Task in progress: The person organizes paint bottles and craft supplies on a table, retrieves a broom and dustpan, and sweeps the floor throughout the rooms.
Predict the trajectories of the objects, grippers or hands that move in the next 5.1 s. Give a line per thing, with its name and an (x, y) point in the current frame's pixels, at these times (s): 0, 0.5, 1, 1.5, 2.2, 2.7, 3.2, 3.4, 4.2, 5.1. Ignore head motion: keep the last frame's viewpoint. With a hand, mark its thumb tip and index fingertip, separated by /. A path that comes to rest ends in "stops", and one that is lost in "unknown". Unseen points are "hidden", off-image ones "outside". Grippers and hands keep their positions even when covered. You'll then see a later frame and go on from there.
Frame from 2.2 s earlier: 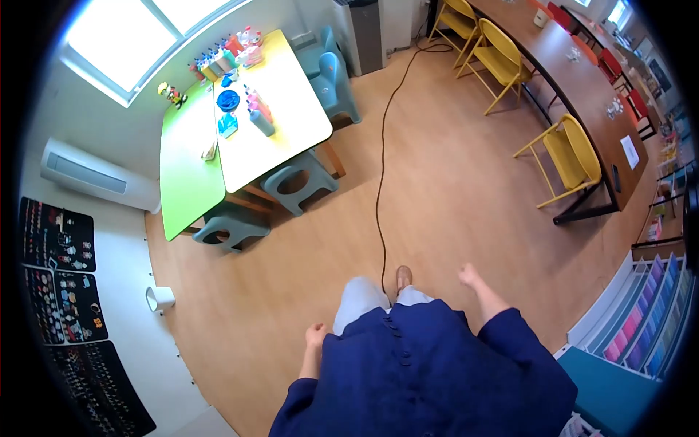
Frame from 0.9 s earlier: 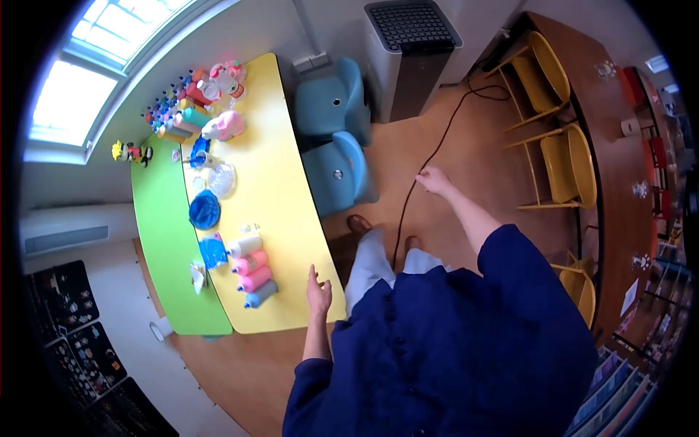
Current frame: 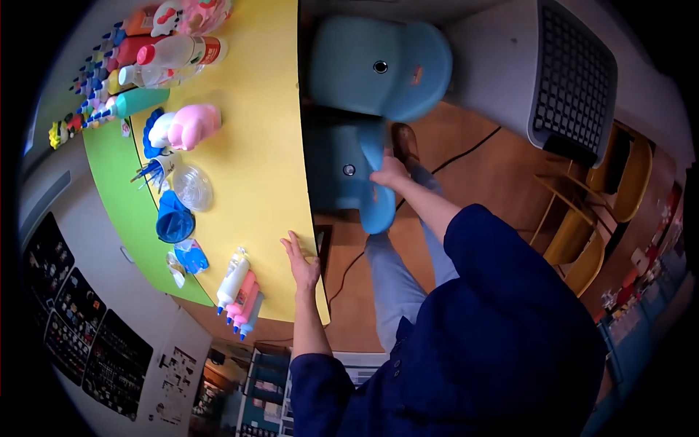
blue plastic child's chair: (355, 172) (361, 192) (357, 216) (367, 237) stops
blue plastic child's chair: (382, 68) (382, 68) (382, 68) (378, 70) (330, 87) (336, 93) stops
white paint bottle: (233, 280) (233, 280) (233, 280) (233, 280) (233, 280) (233, 280) (235, 287) (226, 293) (84, 101) hidden
right hand: (375, 179)/(388, 151) (378, 216)/(393, 179) (367, 235)/(383, 200) (415, 98)/(422, 93) (330, 115)/(340, 101) (301, 231)/(311, 232) (230, 296)/(213, 300) (218, 301)/(205, 300) (69, 127)/(61, 102) (103, 191)/(95, 189)

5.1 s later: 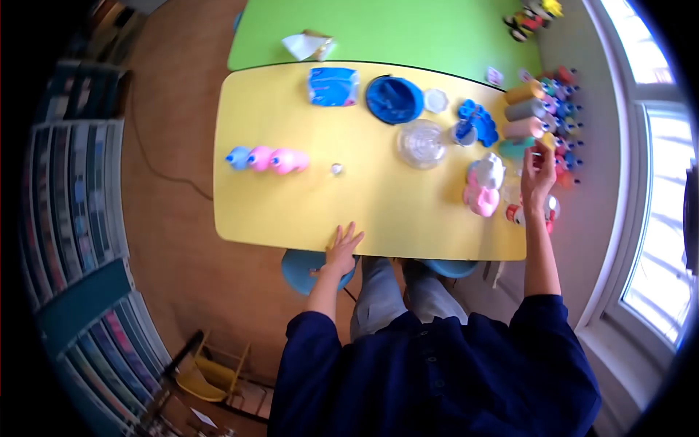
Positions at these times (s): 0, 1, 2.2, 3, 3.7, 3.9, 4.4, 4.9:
coral pink paint bottle: (289, 161) (560, 168) (511, 103) stops
pink paint bottle: (262, 158) (262, 158) (262, 158) (262, 158) (283, 146) (402, 117) (514, 127) (508, 128)
left hand: (346, 256)/(363, 234) (347, 259)/(365, 235) (349, 257)/(366, 234) (348, 255)/(365, 231) (346, 257)/(362, 234) (345, 258)/(363, 234) (347, 253)/(357, 232) (265, 156)/(239, 157)
right hand: (525, 151)/(532, 142) (568, 184)/(590, 180) (505, 110)/(513, 119) (487, 104)/(488, 99) (281, 153)/(294, 127) (405, 125)/(430, 100) (513, 123)/(534, 125) (508, 123)/(528, 127)

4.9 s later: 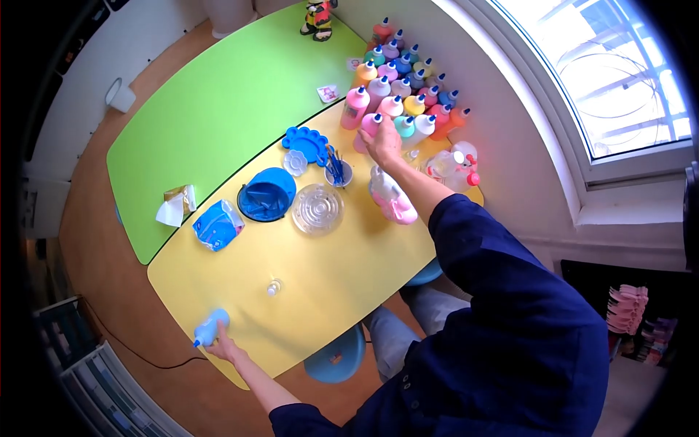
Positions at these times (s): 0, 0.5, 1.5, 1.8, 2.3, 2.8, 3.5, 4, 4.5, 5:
light blue paint bottle: (211, 328) (209, 319) (347, 128) stops
clear water bottle with white cap: (442, 165) (442, 165) (442, 165) (442, 165) (442, 165) (442, 165) (439, 148) stops
clear water bottle with red cap: (459, 180) (459, 180) (459, 180) (459, 180) (459, 180) (459, 180) (459, 180) (447, 175) stops
small clear bottle: (274, 287) (274, 287) (274, 287) (274, 287) (274, 287) (274, 287) (274, 287) (274, 287) (329, 265) (365, 213)
left hand: (218, 322)/(204, 334) (207, 319)/(197, 326) (361, 135)/(337, 117) (358, 133)/(338, 115) (373, 195)/(364, 186) (368, 296)/(366, 292) (350, 313)/(349, 310) (294, 294)/(269, 298) (332, 265)/(323, 256) (359, 219)/(356, 209)
right hand: (361, 132)/(381, 117) (384, 181)/(392, 155) (462, 256)/(462, 243) (450, 253)/(449, 239) (410, 232)/(417, 219) (470, 193)/(484, 174) (449, 146)/(457, 134) (456, 171)/(463, 166) (462, 187)/(471, 176) (426, 273)/(426, 259)

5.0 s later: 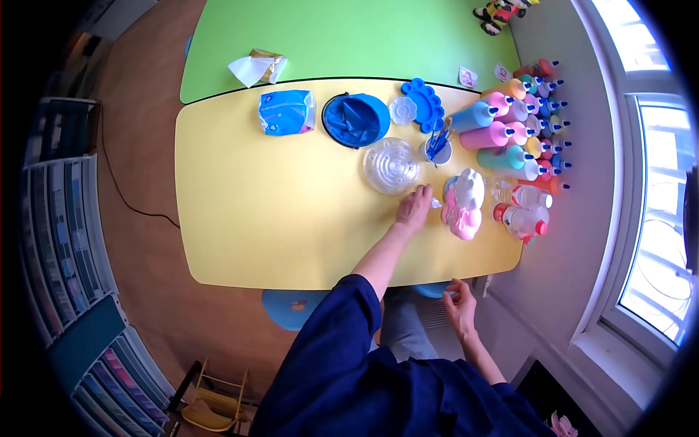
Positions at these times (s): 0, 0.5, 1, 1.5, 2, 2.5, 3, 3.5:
small blue bucket: (355, 120) (355, 120) (365, 110) (364, 109) (358, 105) stops
left hand: (423, 202)/(428, 192) (378, 139)/(348, 98) (387, 133)/(383, 94) (389, 122)/(383, 85) (393, 124)/(387, 87) (287, 272)/(291, 280) (320, 413)/(319, 412) (333, 429)/(320, 425)
right hand: (447, 292)/(454, 281) (417, 294)/(420, 282) (422, 282)/(426, 272) (428, 283)/(431, 273) (433, 284)/(436, 275) (434, 294)/(438, 281) (430, 301)/(421, 277) (433, 302)/(421, 275)

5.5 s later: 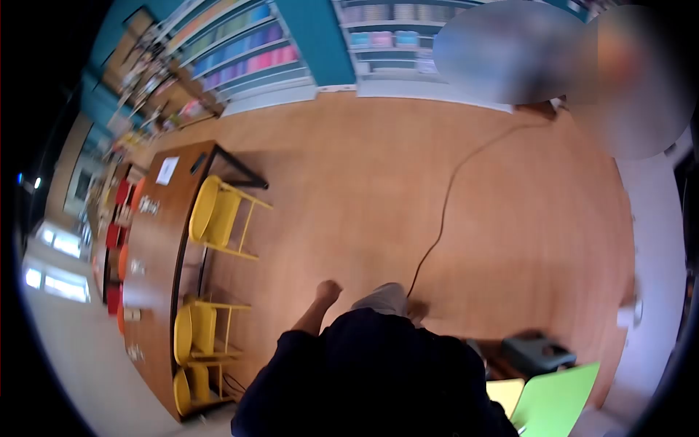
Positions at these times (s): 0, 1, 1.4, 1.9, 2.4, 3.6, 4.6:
left hand: (339, 290)/(335, 293) (515, 149)/(509, 155) (527, 160)/(516, 164) (584, 112)/(578, 111) (590, 100)/(583, 98) (587, 59)/(584, 56) (585, 33)/(584, 32)
right hand: (464, 356)/(467, 358) (566, 248)/(563, 256) (603, 185)/(602, 188) (612, 196)/(612, 202) (624, 151)/(625, 155) (611, 78)/(610, 79) (607, 65)/(607, 67)

